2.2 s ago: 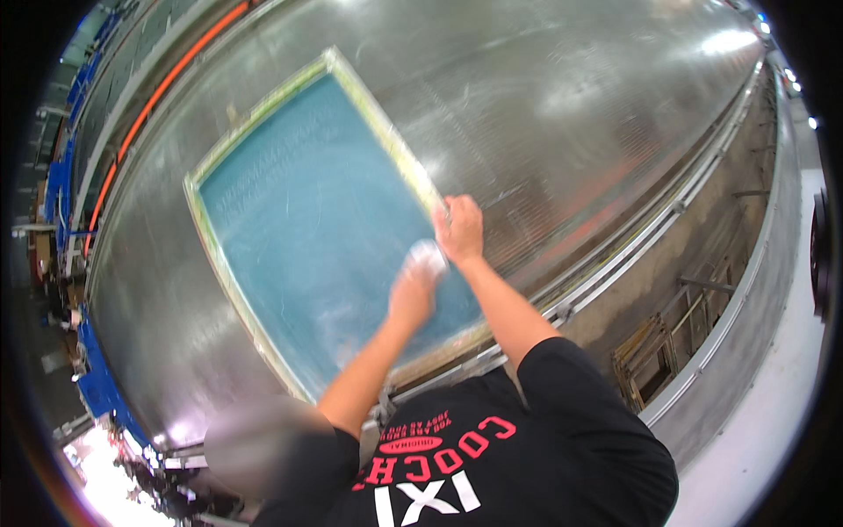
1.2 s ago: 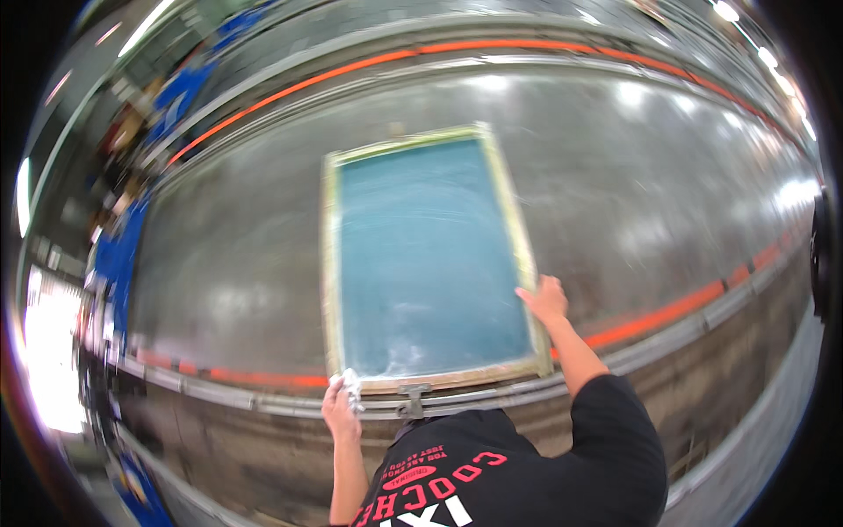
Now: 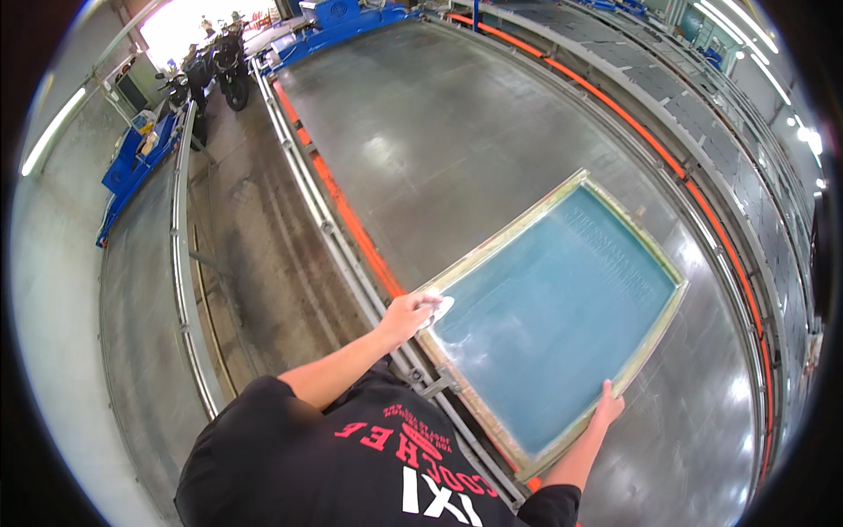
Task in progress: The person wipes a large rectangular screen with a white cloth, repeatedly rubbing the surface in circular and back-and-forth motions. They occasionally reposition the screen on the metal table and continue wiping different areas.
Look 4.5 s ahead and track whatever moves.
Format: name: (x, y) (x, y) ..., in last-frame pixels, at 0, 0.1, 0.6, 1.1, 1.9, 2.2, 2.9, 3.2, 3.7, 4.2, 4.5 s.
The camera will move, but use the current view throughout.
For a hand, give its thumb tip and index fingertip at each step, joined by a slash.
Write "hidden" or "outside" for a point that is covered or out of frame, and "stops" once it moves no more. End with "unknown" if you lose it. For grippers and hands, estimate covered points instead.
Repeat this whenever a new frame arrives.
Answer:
teal printing screen with wooden frame: (560, 316) (556, 314) (483, 199) (481, 205) (494, 199) (494, 193) (501, 189) (507, 190) (510, 191) (510, 196) (504, 196)
crumpled white cloth: (437, 308) (434, 300) (385, 215) (361, 182) (449, 199) (484, 151) (525, 197) (516, 251) (550, 205) (507, 250) (496, 208)
left hand: (427, 312)/(438, 304) (425, 305)/(437, 298) (377, 222)/(388, 213) (356, 185)/(366, 181) (440, 195)/(452, 198) (474, 155)/(483, 152) (521, 199)/(523, 195) (514, 248)/(521, 243) (543, 226)/(548, 224) (488, 270)/(501, 261) (489, 244)/(492, 231)
right hand: (607, 386)/(610, 392) (608, 384)/(612, 392) (564, 305)/(573, 313) (549, 295)/(562, 307) (543, 304)/(557, 315) (540, 303)/(555, 313) (538, 292)/(552, 301) (538, 288)/(550, 300) (536, 279)/(545, 293) stops

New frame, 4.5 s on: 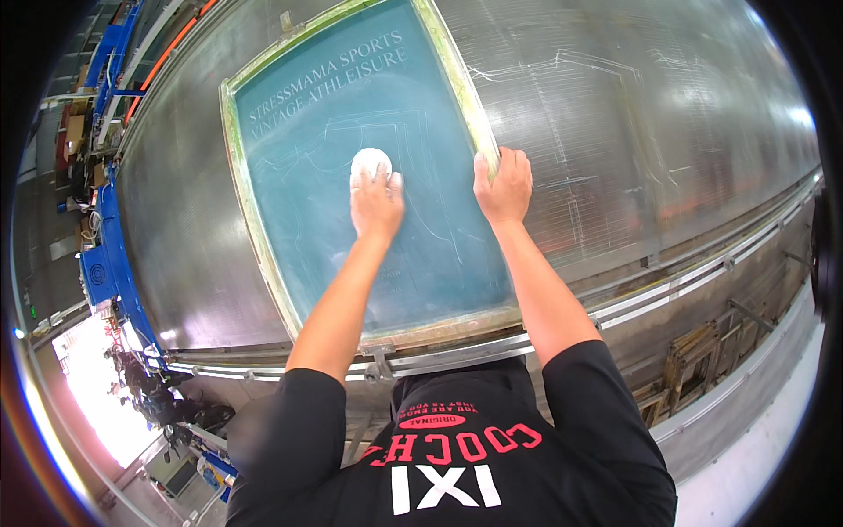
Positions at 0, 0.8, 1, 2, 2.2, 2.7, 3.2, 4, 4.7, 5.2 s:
teal printing screen with wooden frame: (366, 171) (374, 284) (374, 284) (369, 188) (372, 176) (347, 199) (292, 238) (224, 253) (270, 220) (259, 221)
crumpled white cloth: (371, 167) (442, 270) (447, 269) (412, 280) (351, 308) (289, 355) (238, 339) (225, 361) (229, 322) (195, 216)
left hand: (415, 195)/(398, 180) (452, 288)/(454, 271) (456, 288)/(458, 272) (413, 296)/(414, 277) (358, 318)/(348, 301) (295, 362)/(280, 348) (244, 352)/(234, 336) (227, 365)/(221, 356) (233, 332)/(229, 320) (203, 218)/(201, 209)
right hand: (481, 158)/(498, 155) (552, 423)/(550, 415) outside (480, 151)/(520, 138) (486, 149)/(510, 128) (526, 125)/(538, 107) (486, 125)/(508, 111) (312, 182)/(333, 166) (319, 189)/(339, 176) (311, 206)/(327, 192)

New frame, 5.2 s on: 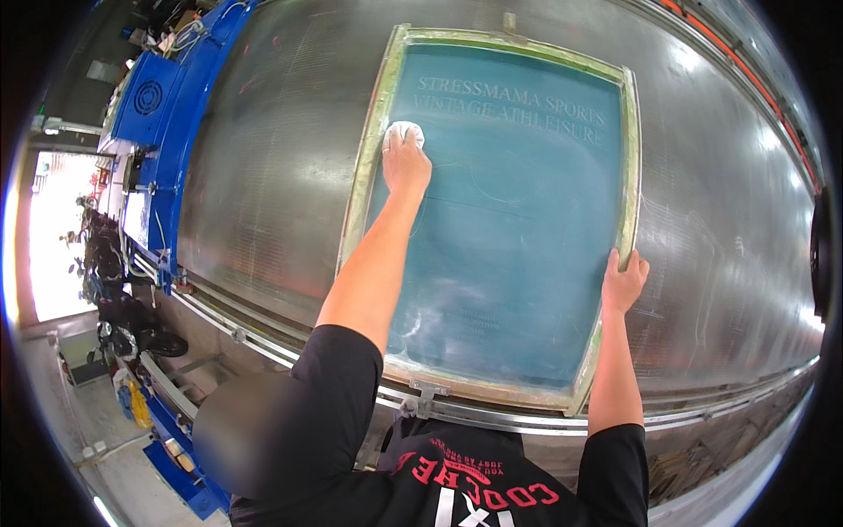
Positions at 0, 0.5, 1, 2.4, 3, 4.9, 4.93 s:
teal printing screen with wooden frame: (498, 211) (497, 206) (515, 202) (526, 229) (486, 213) (363, 201) (364, 198)
crumpled white cloth: (404, 137) (478, 151) (505, 144) (545, 352) (457, 322) (263, 313) (271, 311)
left hand: (420, 149)/(419, 136) (495, 172)/(496, 162) (528, 166)/(529, 153) (538, 344)/(554, 338) (455, 342)/(462, 328) (259, 331)/(263, 323) (267, 329)/(273, 322)
right hand: (616, 253)/(631, 251) (608, 254)/(624, 251) (602, 251)/(619, 248) (618, 244)/(620, 248) (600, 241)/(623, 236) (486, 224)/(514, 213) (484, 223)/(513, 213)

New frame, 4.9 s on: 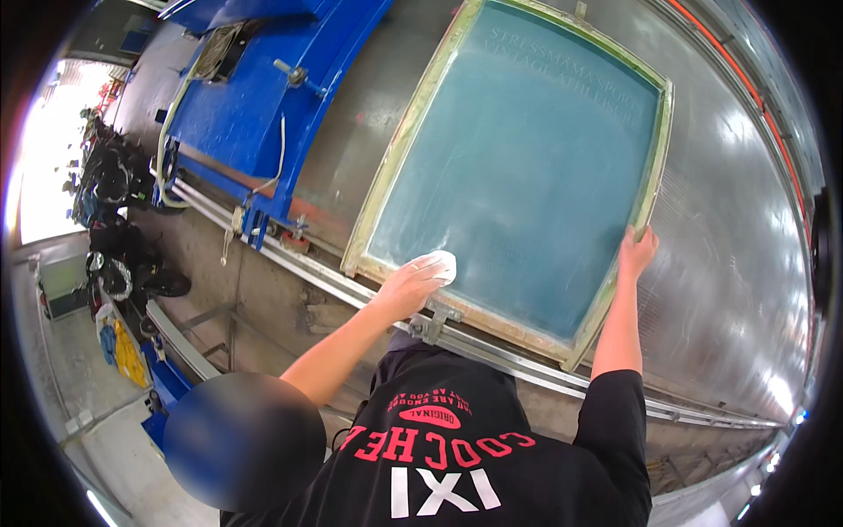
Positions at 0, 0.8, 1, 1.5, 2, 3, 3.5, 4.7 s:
teal printing screen with wooden frame: (523, 171) (545, 151) (556, 153) (593, 147) (616, 155) (651, 192) (642, 199) (580, 181)
crumpled white cloth: (440, 267) (498, 91) (480, 88) (480, 86) (589, 162) (585, 138) (570, 221) (534, 263)
left hand: (429, 287)/(443, 280) (500, 100)/(497, 88) (502, 112)/(496, 105) (491, 96)/(478, 92) (590, 169)/(584, 155) (589, 178)/(585, 165) (565, 255)/(571, 234) (528, 274)/(533, 262)
right hand: (632, 227)/(648, 225) (628, 231)/(645, 229) (627, 236)/(644, 234) (624, 235)/(640, 231) (623, 233)/(640, 230) (629, 222)/(636, 224) (631, 220)/(638, 221) (573, 329)/(584, 327)

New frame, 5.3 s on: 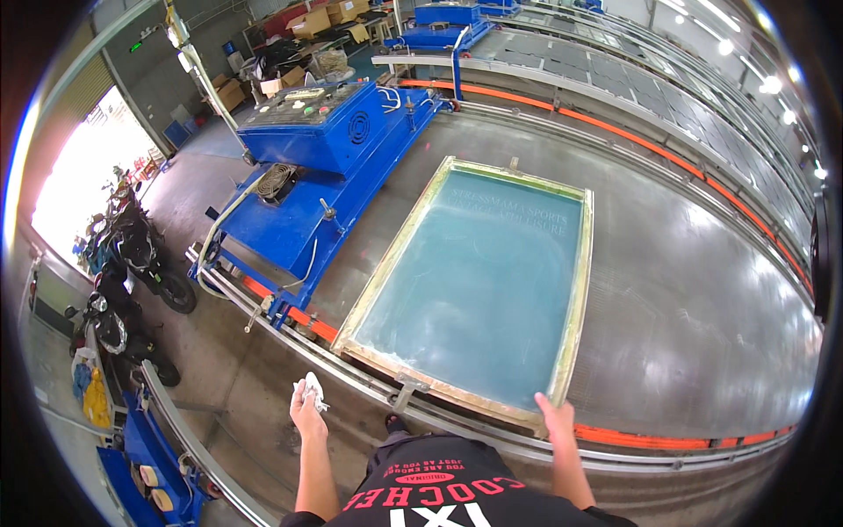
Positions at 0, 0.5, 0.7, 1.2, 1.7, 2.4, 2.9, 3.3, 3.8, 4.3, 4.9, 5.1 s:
teal printing screen with wooden frame: (481, 283) (511, 271) (547, 236) (575, 209) (575, 193) (567, 189) stops
crumpled white cloth: (314, 391) (307, 462) (315, 495) outside outside (217, 372) (170, 392) (146, 317) (158, 263) (178, 229) (242, 130) (243, 140)
left hand: (311, 392)/(303, 379) (302, 458)/(294, 452) (307, 488)/(303, 484) (294, 525)/(284, 520) outside/(303, 526) (210, 368)/(207, 369) (165, 389)/(166, 393) (141, 313)/(142, 315) (156, 258)/(158, 259) (188, 220)/(190, 221) (243, 126)/(245, 127) (249, 135)/(250, 137)
right hand: (536, 399)/(543, 397) (572, 411)/(578, 401) (586, 360)/(591, 356) (592, 282)/(591, 291) (608, 272)/(609, 288) (238, 330)/(243, 328) (130, 268)/(131, 270) (100, 204)/(102, 208) (126, 144)/(122, 152) (156, 106)/(155, 112) (209, 65)/(209, 68) (229, 49)/(231, 51)

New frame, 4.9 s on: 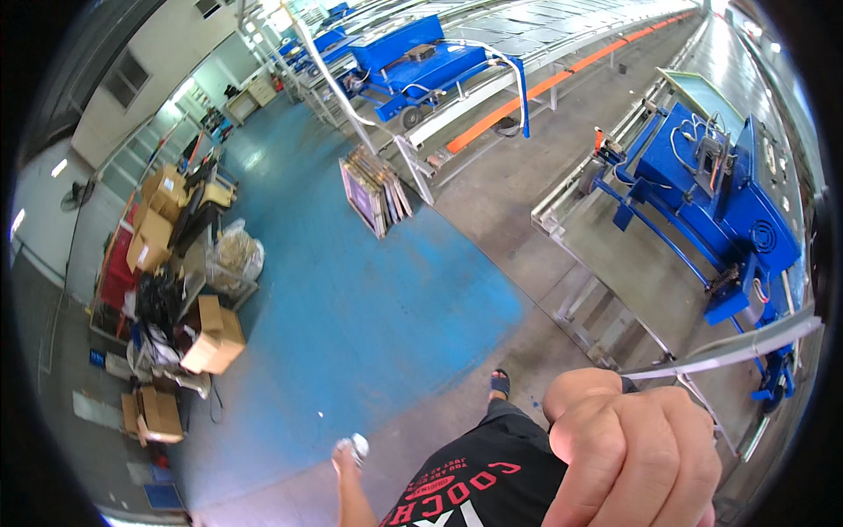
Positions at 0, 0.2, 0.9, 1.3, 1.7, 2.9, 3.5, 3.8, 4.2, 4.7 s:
teal printing screen with wooden frame: (705, 101) (705, 101) (705, 101) (705, 101) (705, 101) (711, 99) (716, 85) (720, 69) (719, 82) (714, 93)
crumpled white cloth: (354, 448) (378, 453) (422, 206) (495, 131) (549, 85) (676, 63) (689, 73) (682, 71) (674, 77) (669, 77)
left hand: (345, 441)/(346, 438) (370, 437)/(373, 436) (426, 202)/(428, 199) (497, 127)/(500, 127) (548, 80)/(552, 82) (678, 58)/(680, 61) (696, 72)/(695, 76) (692, 73)/(688, 75) (683, 80)/(680, 82) (678, 80)/(674, 83)

